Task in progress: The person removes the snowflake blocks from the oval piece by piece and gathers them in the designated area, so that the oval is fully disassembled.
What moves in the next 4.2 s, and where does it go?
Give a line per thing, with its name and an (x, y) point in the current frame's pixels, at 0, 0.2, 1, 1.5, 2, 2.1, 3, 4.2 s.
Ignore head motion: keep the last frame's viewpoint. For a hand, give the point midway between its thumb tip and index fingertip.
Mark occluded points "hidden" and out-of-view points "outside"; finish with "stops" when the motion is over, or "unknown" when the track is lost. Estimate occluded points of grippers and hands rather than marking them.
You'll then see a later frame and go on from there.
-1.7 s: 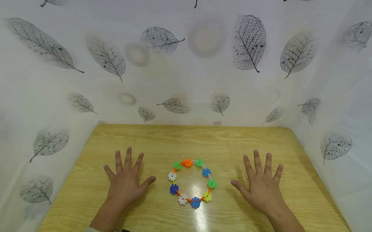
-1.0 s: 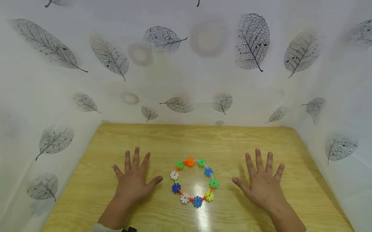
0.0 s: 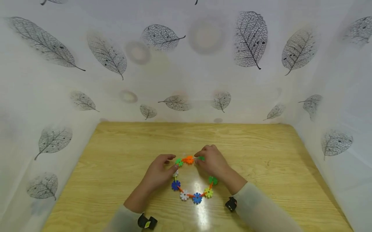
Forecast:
ring of colorful snowflake blocks: (194, 180) (193, 181) (193, 182) (195, 185) (195, 185) (195, 184) (196, 197) (196, 199)
white snowflake block: (196, 158) (196, 158) (196, 163) (199, 171) (200, 171) (206, 167) (203, 168) (197, 173)
green snowflake block: (201, 159) (201, 159) (203, 163) (206, 172) (208, 171) (214, 169) (211, 170) (205, 174)
blue snowflake block: (208, 171) (208, 171) (207, 175) (214, 179) (214, 178) (214, 182) (212, 185) (207, 188)
left hand: (176, 162) (178, 161) (189, 163) (192, 170) (191, 169) (187, 167) (186, 176) (194, 175)
right hand: (195, 160) (194, 160) (193, 167) (195, 173) (198, 172) (202, 170) (201, 170) (194, 174)

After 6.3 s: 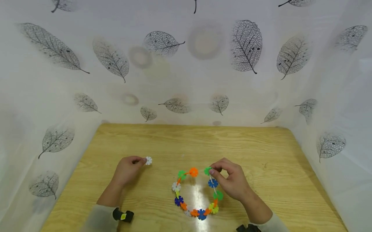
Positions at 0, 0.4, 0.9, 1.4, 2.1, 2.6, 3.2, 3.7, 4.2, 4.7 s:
white snowflake block: (149, 160) (144, 162) (142, 159) stops
green snowflake block: (208, 171) (207, 171) (206, 171) (205, 171) (203, 172) (201, 172) (201, 170) (200, 172) (196, 169) (169, 156)
white snowflake block: (210, 177) (210, 177) (209, 177) (209, 178) (206, 178) (205, 178) (203, 176) (202, 177) (201, 175) (207, 174)
left hand: (144, 161) (139, 162) (137, 161) (139, 159) (182, 164) (199, 172) (198, 170) (196, 171) (190, 167) (166, 157)
right hand: (210, 173) (209, 173) (208, 173) (208, 173) (205, 173) (203, 174) (200, 177) (200, 179) (199, 179) (205, 178)

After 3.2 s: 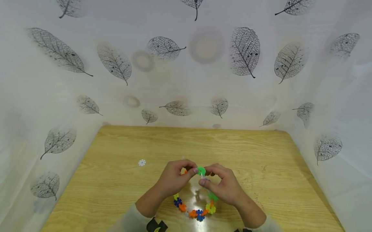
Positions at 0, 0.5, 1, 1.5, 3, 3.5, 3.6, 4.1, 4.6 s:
green snowflake block: (201, 171) (200, 172) (196, 169) (170, 157) (134, 161) stops
left hand: (198, 171) (197, 172) (190, 168) (167, 158) (129, 162) (127, 163) (127, 164) (127, 163) (137, 160)

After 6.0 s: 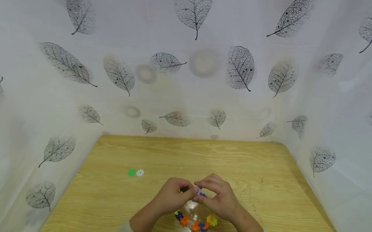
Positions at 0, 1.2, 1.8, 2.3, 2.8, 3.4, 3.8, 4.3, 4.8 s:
ring of colorful snowflake blocks: (195, 209) (193, 210) (194, 208) (195, 207) (195, 205) (201, 188) (201, 183) stops
white snowflake block: (197, 189) (195, 189) (177, 172) (158, 168) (134, 165) (121, 172) stops
blue snowflake block: (202, 195) (198, 194) (202, 193) (204, 192) (204, 189) (211, 172) (211, 168) stops
left hand: (198, 195) (193, 191) (174, 174) (155, 169) (131, 167) (116, 173) (118, 174) (118, 173) (121, 171)
right hand: (194, 193) (198, 195) (203, 195) (205, 194) (206, 190) (213, 173) (213, 169) stops

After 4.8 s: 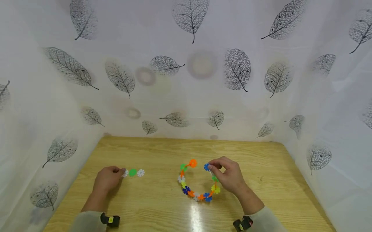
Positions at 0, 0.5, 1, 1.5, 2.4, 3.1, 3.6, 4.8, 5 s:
blue snowflake block: (207, 167) (206, 166) (202, 165) (199, 164) (198, 163) (189, 157) (178, 156) (139, 164) (133, 165)
left hand: (122, 172) (156, 158) (188, 159) (197, 162) (196, 161) (187, 156) (175, 154) (135, 163) (128, 165)
right hand: (209, 167) (207, 166) (204, 164) (201, 163) (199, 167) (203, 168) stops

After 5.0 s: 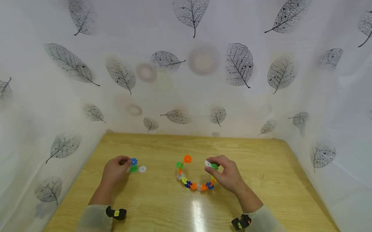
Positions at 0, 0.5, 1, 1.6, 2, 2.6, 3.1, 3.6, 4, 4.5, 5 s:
blue snowflake block: (134, 162) (120, 166) (119, 168) (118, 170) stops
left hand: (130, 161) (116, 166) (114, 167) (113, 169) (116, 165) (148, 157) (166, 159) (184, 165) (194, 167) (196, 170) (198, 171)
right hand: (206, 166) (206, 166) (206, 166) (205, 166) (204, 166) (204, 166) (203, 166) (202, 168) (199, 169) stops

